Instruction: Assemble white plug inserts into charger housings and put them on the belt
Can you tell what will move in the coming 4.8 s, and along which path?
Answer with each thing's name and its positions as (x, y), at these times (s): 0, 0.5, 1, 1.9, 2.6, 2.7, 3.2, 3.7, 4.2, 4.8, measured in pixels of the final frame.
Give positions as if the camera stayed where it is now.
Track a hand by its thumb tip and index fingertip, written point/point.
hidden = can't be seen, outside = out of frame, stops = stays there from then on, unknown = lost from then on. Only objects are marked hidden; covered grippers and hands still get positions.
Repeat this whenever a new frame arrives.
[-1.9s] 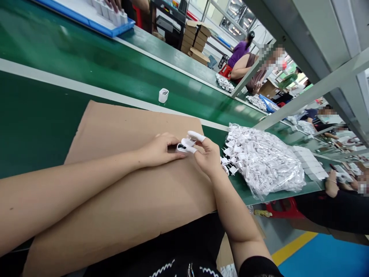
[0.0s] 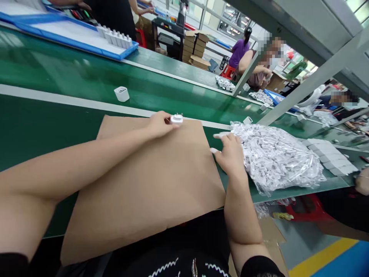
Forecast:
white charger housing: (122, 94) (122, 94) (147, 115) (189, 150) (185, 152) (184, 152) (182, 153) (187, 142) (167, 102) (150, 100)
white charger housing: (248, 121) (248, 121) (248, 121) (248, 121) (248, 121) (248, 121) (248, 121) (248, 121) (248, 121) (193, 110)
white two-pin plug insert: hidden (224, 151) (223, 147) (196, 142) (192, 143) (188, 146) (184, 149) (188, 138) (168, 96) (149, 93)
left hand: (180, 127)/(176, 125) (155, 91)/(143, 99) unknown
right hand: (212, 150)/(212, 137) (223, 156)/(217, 147) (207, 147)/(209, 137) (198, 144)/(199, 140) (195, 147)/(194, 142) (195, 151)/(191, 144) (195, 156)/(186, 151) (205, 146)/(210, 131) (229, 148)/(224, 145) (218, 141)/(219, 135)

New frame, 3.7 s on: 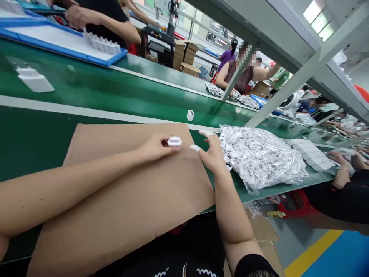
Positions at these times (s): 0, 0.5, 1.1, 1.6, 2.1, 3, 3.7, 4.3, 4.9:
white charger housing: (174, 143) (158, 106) hidden hidden hidden hidden hidden hidden hidden
white charger housing: (190, 115) (190, 115) (183, 113) (180, 151) (170, 147) (164, 149) (163, 115) hidden hidden
white two-pin plug insert: (175, 139) (157, 100) hidden hidden hidden hidden hidden hidden hidden
white two-pin plug insert: hidden hidden (236, 142) (198, 147) (179, 135) (167, 147) (164, 111) hidden hidden
left hand: (181, 148)/(176, 144) (156, 107)/(138, 97) (180, 118)/(178, 110) (183, 159)/(177, 148) (181, 159)/(179, 154) (180, 158)/(176, 157) (170, 125)/(166, 123) (174, 125)/(174, 122) (186, 156)/(188, 149)
right hand: (196, 148)/(200, 133) (219, 149)/(215, 146) (208, 143)/(209, 137) (197, 155)/(190, 147) (194, 146)/(190, 135) (186, 154)/(177, 151) (184, 143)/(186, 134) (182, 144)/(178, 152) (180, 150)/(172, 152)

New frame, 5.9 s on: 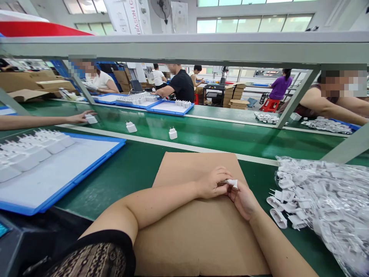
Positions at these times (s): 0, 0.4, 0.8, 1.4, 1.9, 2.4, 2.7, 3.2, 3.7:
right hand: (228, 180)/(225, 183) (228, 179)/(224, 180) (231, 177)/(225, 179) (233, 177)/(227, 177) stops

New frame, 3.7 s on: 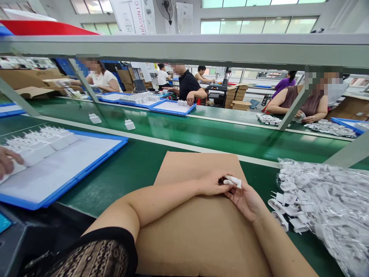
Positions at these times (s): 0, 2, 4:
left hand: (232, 187)/(237, 182) (227, 189)/(225, 182) unknown
right hand: (231, 178)/(228, 176) (226, 186)/(224, 183) (220, 205)/(221, 195)

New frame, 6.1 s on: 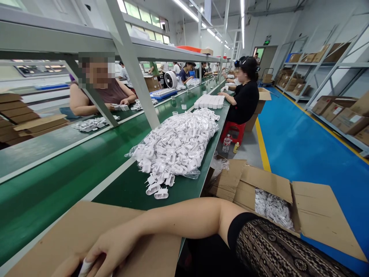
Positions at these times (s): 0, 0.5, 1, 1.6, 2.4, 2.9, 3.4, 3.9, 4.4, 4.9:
right hand: outside outside outside outside outside outside outside (80, 237)/(82, 232) (86, 240)/(78, 251) (83, 241)/(81, 254)

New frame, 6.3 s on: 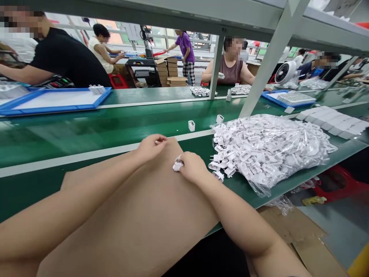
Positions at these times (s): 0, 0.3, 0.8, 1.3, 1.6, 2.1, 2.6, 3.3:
white charger housing: (191, 125) (191, 125) (166, 159) (148, 176) (143, 177) (145, 179) (154, 179) (152, 179)
white two-pin plug insert: (178, 165) (177, 166) (182, 152) (161, 165) (158, 170) (161, 170) stops
left hand: (168, 143)/(168, 141) (192, 129)/(181, 120) (179, 162)/(167, 154) (166, 179)/(164, 174) (165, 178)/(162, 176) (165, 179)/(163, 177) (167, 181)/(165, 165) (160, 179)/(161, 176)
right hand: (181, 167)/(177, 164) (180, 169)/(176, 166) (178, 151)/(180, 149) (164, 164)/(159, 158) (168, 170)/(153, 165) (169, 172)/(160, 172) (168, 173)/(159, 161) (168, 173)/(160, 163)

